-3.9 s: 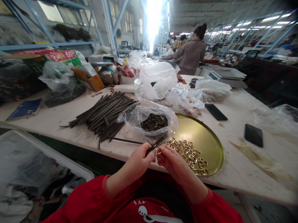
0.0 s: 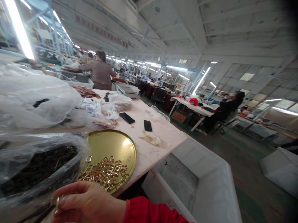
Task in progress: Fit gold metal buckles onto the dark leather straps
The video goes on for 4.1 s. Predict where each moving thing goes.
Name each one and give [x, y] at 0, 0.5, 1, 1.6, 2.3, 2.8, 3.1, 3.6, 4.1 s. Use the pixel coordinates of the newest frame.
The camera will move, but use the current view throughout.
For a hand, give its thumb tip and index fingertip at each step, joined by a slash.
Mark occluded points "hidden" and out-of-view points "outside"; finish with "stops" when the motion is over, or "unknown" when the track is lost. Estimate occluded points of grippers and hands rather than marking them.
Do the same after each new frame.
gold metal buckle: [58, 205] [51, 218] outside outside outside outside outside outside outside
right hand: [57, 207]/[57, 196] [51, 220]/[50, 209] outside outside outside outside outside outside outside

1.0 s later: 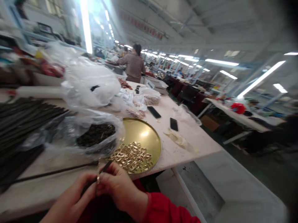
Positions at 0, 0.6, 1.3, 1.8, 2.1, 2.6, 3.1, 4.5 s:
dark leather strap: [95, 178] [94, 184] [87, 191] [93, 184] [93, 183] [96, 197] [98, 189] [93, 188]
gold metal buckle: [99, 179] [94, 188] [91, 189] [96, 183] [96, 181] [98, 195] [101, 187] [95, 188]
right hand: [100, 179]/[102, 173] [97, 185]/[101, 183] [94, 193]/[93, 192] [99, 182]/[99, 184] [98, 188]/[97, 185] [98, 193]/[106, 191] [102, 188]/[106, 181] [95, 179]/[99, 172]

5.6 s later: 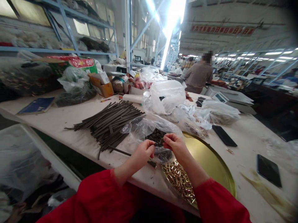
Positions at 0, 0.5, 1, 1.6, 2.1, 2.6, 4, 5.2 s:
dark leather strap: [153, 146] [156, 136] [157, 134] [160, 149] [160, 161] [157, 158] [156, 171] [155, 172]
small dark leather loop: [164, 141] [159, 134] [159, 134] [164, 149] [163, 161] [159, 158] [157, 169] [158, 172]
left hand: [155, 147]/[156, 147] [156, 136]/[158, 136] [158, 135]/[159, 136] [160, 149]/[161, 153] [160, 163]/[160, 169] [157, 159]/[158, 165] [157, 174]/[156, 162] [156, 176]/[156, 178]
right hand: [163, 137]/[164, 139] [161, 136]/[161, 133] [160, 136]/[160, 132] [166, 151]/[164, 147] [164, 161]/[165, 159] [160, 161]/[159, 156] [161, 176]/[162, 175] [167, 170]/[159, 166]

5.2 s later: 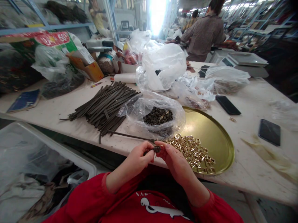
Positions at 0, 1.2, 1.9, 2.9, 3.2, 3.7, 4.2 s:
dark leather strap: [153, 149] [156, 163] [153, 166] [152, 175] [151, 171] [149, 162] [151, 169]
gold metal buckle: [159, 149] hidden [158, 165] hidden hidden [154, 161] [157, 168]
small dark leather loop: [156, 149] hidden [155, 166] hidden hidden [150, 162] [152, 169]
left hand: [154, 152]/[154, 154] [155, 167]/[154, 168] [155, 169]/[158, 160] [153, 185]/[151, 190] [154, 177]/[150, 188] [150, 164]/[148, 171] [152, 172]/[151, 177]
right hand: [164, 146]/[156, 144] [159, 163]/[157, 163] [158, 162]/[155, 159] [157, 179]/[148, 169] [155, 172]/[148, 161] [155, 161]/[155, 159] [162, 164]/[156, 164]

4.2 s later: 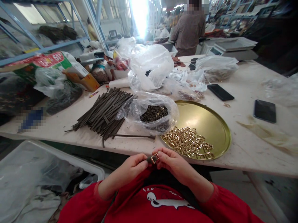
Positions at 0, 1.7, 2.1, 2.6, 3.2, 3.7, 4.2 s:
dark leather strap: [149, 160] [130, 134] stops
dark leather strap: hidden [110, 109] [146, 154] [131, 151] [135, 150] [142, 148] [146, 149]
small dark leather loop: hidden hidden hidden [156, 116] [156, 126] [157, 135] [152, 142]
left hand: [150, 162]/[151, 167] [112, 111]/[115, 106] [146, 156]/[152, 154] [140, 138]/[143, 137] [142, 134]/[149, 135] [146, 144]/[149, 147] [148, 149]/[151, 154]

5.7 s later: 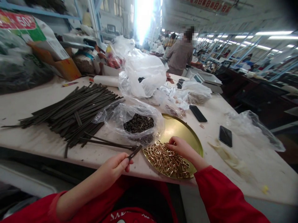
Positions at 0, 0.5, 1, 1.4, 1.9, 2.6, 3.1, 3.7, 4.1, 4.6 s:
dark leather strap: [131, 155] [136, 166] [125, 161] [124, 159] [129, 161] [128, 159] [131, 152] [127, 154] [127, 158] [130, 154]
gold metal buckle: [167, 145] [144, 177] [135, 165] [133, 164] [134, 163] [136, 166] [142, 151] [137, 159] [135, 160] [138, 159]
left hand: [130, 161]/[128, 170] [144, 172]/[140, 174] [135, 165]/[130, 171] [132, 164]/[129, 170] [135, 166]/[133, 169] [133, 165]/[133, 163] [139, 158]/[139, 157] [135, 160]/[133, 162] [137, 161]/[130, 169] [134, 158]/[132, 166]
right hand: [169, 145]/[170, 146] [144, 174]/[144, 171] [136, 165]/[137, 163] [134, 163]/[136, 157] [132, 168]/[133, 157] [136, 168]/[134, 163] [142, 156]/[141, 143] [139, 158]/[140, 155] [134, 166]/[138, 161] [139, 161]/[140, 154]

